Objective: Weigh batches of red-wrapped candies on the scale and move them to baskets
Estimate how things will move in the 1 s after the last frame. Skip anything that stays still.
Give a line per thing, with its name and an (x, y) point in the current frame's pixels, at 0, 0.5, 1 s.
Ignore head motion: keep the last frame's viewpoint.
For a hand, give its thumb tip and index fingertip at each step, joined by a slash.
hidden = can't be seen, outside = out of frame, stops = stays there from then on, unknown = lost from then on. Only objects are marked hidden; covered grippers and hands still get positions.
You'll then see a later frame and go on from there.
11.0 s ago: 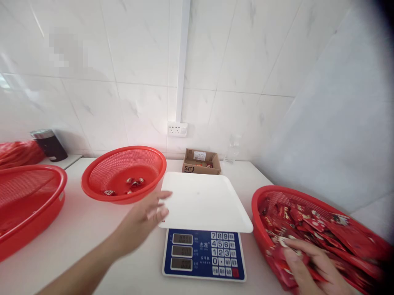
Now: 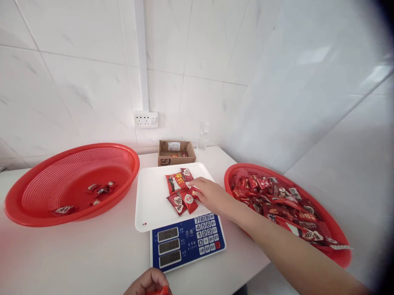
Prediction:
red candy packet with round logo: (190, 199) (190, 199) (196, 194)
right hand: (196, 192)/(186, 186) (192, 206)/(185, 201) (228, 257)/(216, 246)

